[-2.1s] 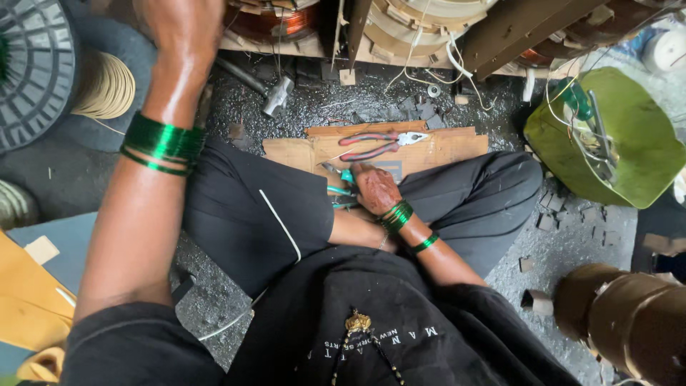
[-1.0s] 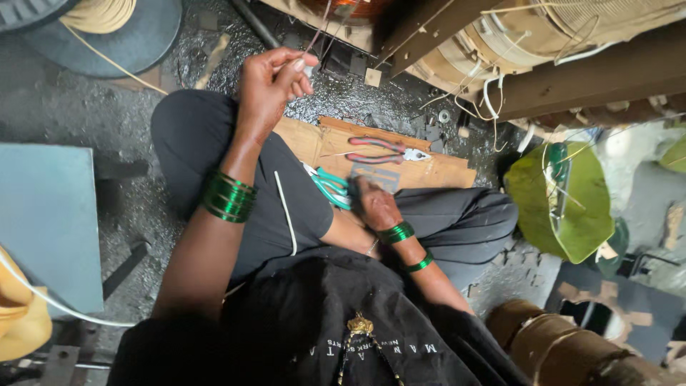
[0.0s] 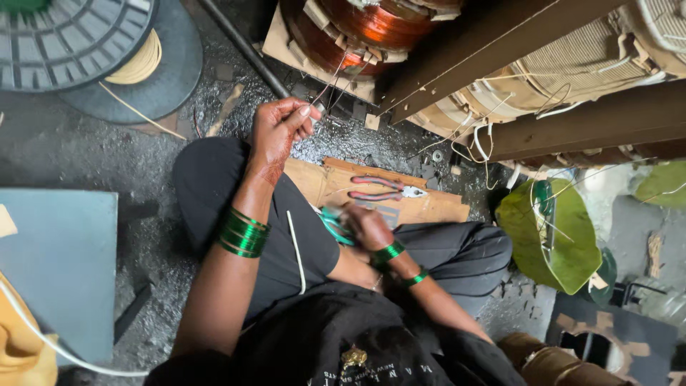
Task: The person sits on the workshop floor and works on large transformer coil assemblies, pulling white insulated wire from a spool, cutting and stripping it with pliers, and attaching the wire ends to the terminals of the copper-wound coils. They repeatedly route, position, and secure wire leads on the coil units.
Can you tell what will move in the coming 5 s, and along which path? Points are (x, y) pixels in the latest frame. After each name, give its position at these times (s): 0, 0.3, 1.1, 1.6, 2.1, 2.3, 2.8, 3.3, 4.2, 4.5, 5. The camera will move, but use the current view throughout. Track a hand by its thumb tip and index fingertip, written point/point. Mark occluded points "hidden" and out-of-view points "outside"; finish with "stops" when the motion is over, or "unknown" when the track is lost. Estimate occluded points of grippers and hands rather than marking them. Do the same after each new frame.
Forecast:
metal scraping knife: (341, 218) (363, 93) (324, 87) (331, 93) (364, 72) (363, 65) (331, 94) (346, 134) (365, 186) (383, 102) (367, 80)
thin coil lead wire: hidden hidden hidden hidden hidden hidden hidden hidden (334, 88) (329, 107) (344, 90)
left hand: (309, 109)/(316, 118) (307, 110)/(314, 119) (305, 113)/(312, 122) (302, 111)/(307, 113) (304, 125)/(295, 118) (299, 112)/(297, 104) (294, 105)/(300, 116) (293, 123)/(297, 111) (294, 134)/(299, 127) (326, 96)/(322, 88) (329, 124)/(334, 109)
right hand: (350, 215)/(345, 212) (372, 123)/(369, 117) (352, 110)/(349, 99) (356, 118)/(345, 97) (365, 94)/(371, 103) (358, 92)/(351, 78) (337, 113)/(332, 109) (332, 108)/(332, 102) (366, 184)/(360, 175) (382, 125)/(381, 111) (362, 111)/(361, 91)

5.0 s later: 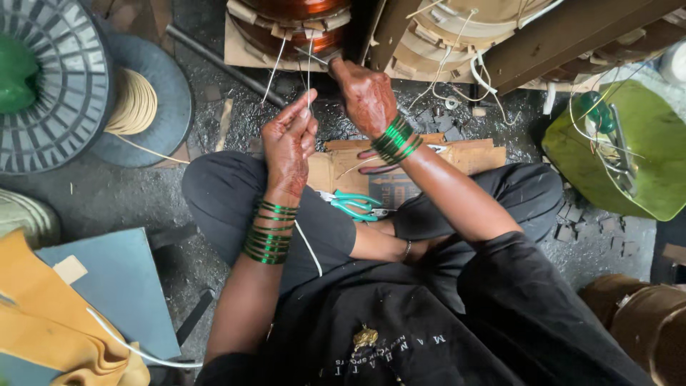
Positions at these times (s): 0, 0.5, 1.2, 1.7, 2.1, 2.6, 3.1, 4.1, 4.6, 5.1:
metal scraping knife: (314, 57) (302, 84) (315, 68) (370, 153) (401, 201) stops
teal-handled wire cutters: (349, 200) (349, 200) (349, 200) (349, 200) (342, 199) (345, 201) (396, 170) (390, 164) (397, 170) (349, 199)
long white insulating sleeve: (310, 250) (310, 250) (310, 250) (310, 250) (324, 231) (323, 217) (332, 211) (336, 218) (346, 219) (330, 217)
thin coil lead wire: (309, 73) (303, 73) (299, 73) (305, 88) stops
left hand: (311, 111)/(313, 93) (302, 108)/(307, 98) (292, 112)/(302, 108) (302, 135)/(302, 137) (330, 242)/(325, 232) (352, 166)/(359, 140) (356, 149)/(368, 128) (365, 161)/(380, 135) (371, 171)/(388, 141) (367, 147)/(379, 113)
right hand: (342, 85)/(333, 65) (337, 100)/(329, 82) (332, 84)/(322, 75) (349, 135)/(346, 119) (353, 207)/(352, 181) (353, 206)/(343, 182) (391, 168)/(383, 160) (389, 172)/(389, 155) (397, 173)/(391, 156) (365, 202)/(351, 177)

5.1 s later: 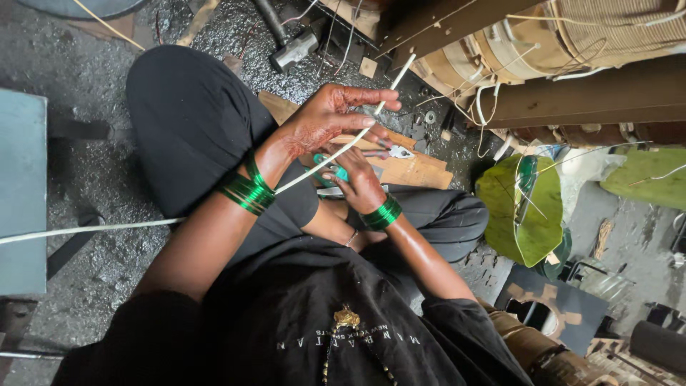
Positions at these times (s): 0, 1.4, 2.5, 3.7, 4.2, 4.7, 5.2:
teal-handled wire cutters: (333, 168) (360, 166) stops
long white insulating sleeve: (300, 179) (290, 194) (241, 207) stops
short straight white sleeve piece: hidden (399, 124) (282, 79) (280, 68) (293, 59) (314, 22) (330, 3)
short curved white sleeve piece: hidden (346, 167) (251, 76) (240, 78) (244, 62) (267, 46) (271, 33)
thin coil lead wire: (300, 13) (300, 13) (328, 0) outside outside outside outside
left hand: (372, 123)/(394, 95) (370, 148)/(389, 139) (310, 40)/(306, 36) (302, 34)/(306, 37) (311, 29)/(313, 33) outside/(315, 1) outside
right hand: (328, 177)/(325, 146) (405, 135)/(393, 115) (281, 76)/(282, 59) (293, 53)/(302, 43) (286, 56)/(280, 48) (292, 42)/(279, 34) (297, 37)/(280, 35)

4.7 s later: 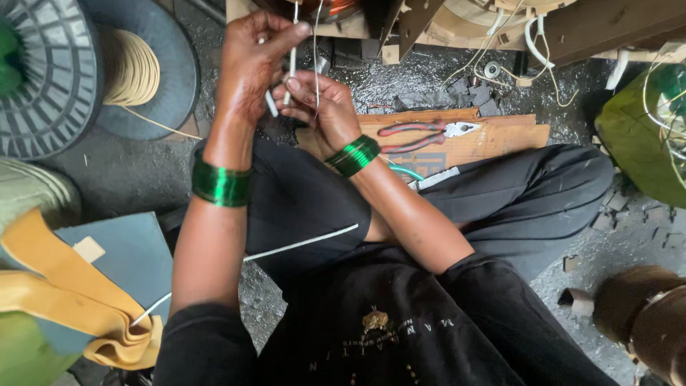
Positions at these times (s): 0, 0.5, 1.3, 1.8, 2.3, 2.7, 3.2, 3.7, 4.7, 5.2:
short straight white sleeve piece: (292, 70) (293, 50) (290, 28) stops
short curved white sleeve piece: (271, 104) (268, 94) (281, 153) (319, 157) (306, 144) (308, 143) (329, 80) (326, 39) (318, 18) (316, 5)
thin coil lead wire: (296, 13) (292, 36) (287, 70) stops
thin coil lead wire: (316, 59) (316, 59) (316, 59) (315, 66) (319, 67) (318, 66) (316, 24) (330, 87) (322, 76) (325, 90)
left hand: (301, 27)/(296, 40) (297, 20)/(283, 29) (252, 60)/(290, 53) (309, 67)/(326, 60) (323, 72)/(334, 69) (323, 73)/(333, 70) (314, 43)/(331, 44) (318, 43)/(342, 33) (302, 11)/(323, 27) (319, 15)/(299, 25)
right hand: (295, 83)/(285, 81) (294, 80)/(281, 86) (285, 112)/(279, 99) (330, 125)/(327, 115) (326, 127)/(324, 115) (327, 123)/(324, 112) (330, 47)/(339, 43) (337, 74)/(324, 77) (325, 47)/(312, 50) (312, 53)/(308, 47)

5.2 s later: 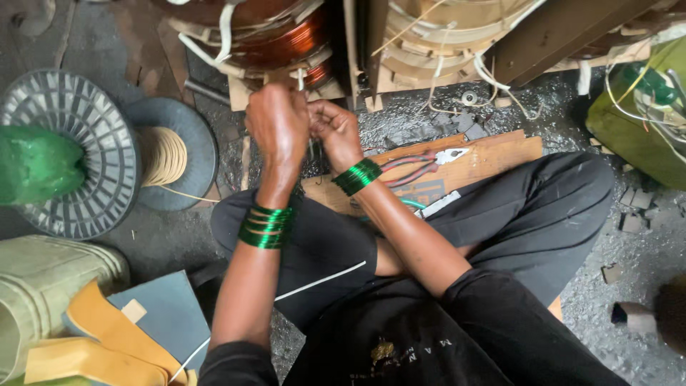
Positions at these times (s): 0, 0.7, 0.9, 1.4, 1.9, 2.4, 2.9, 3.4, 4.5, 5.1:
short curved white sleeve piece: (301, 80) (294, 91) (294, 90) (293, 90) (289, 90) (295, 88) stops
thin coil lead wire: (311, 145) (300, 133) (299, 129) (291, 133) (283, 136) (298, 111) (294, 128) (295, 132) (291, 137) (296, 106)
left hand: (301, 88)/(288, 99) (250, 114)/(267, 104) (264, 127)/(272, 122) (275, 102)/(278, 96) (283, 103)/(282, 92) (281, 100)/(284, 93) stops
right hand: (303, 117)/(300, 113) (297, 115)/(290, 111) (298, 115)/(294, 110) (292, 116)/(284, 110) (297, 110)/(288, 112) (298, 107)/(296, 109) (292, 123)/(302, 104) (307, 109)/(307, 110) (297, 102)/(298, 104) (287, 108)/(296, 101)

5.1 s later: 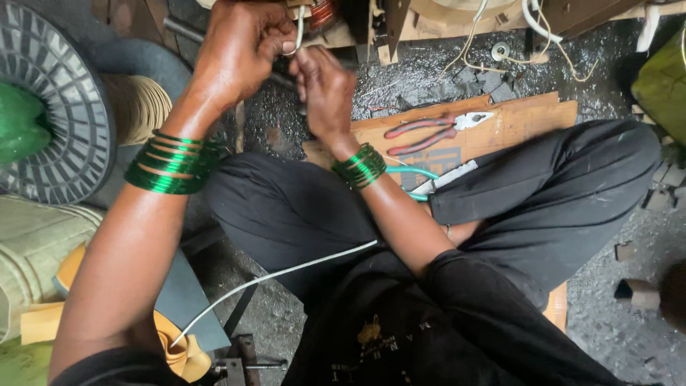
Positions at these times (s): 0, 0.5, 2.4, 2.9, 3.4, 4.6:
metal scraping knife: (444, 179) (444, 179) (444, 179) (444, 179) (444, 179) (407, 193)
teal-handled wire cutters: (407, 172) (407, 172) (294, 106) (293, 109) (362, 164) (378, 164)
thin coil lead wire: (297, 54) (300, 78) hidden hidden hidden hidden
right hand: (286, 56)/(296, 47) (299, 81)/(317, 60) (290, 115)/(276, 100) (288, 96)/(278, 112) (359, 177)/(365, 184) (437, 179)/(435, 172)

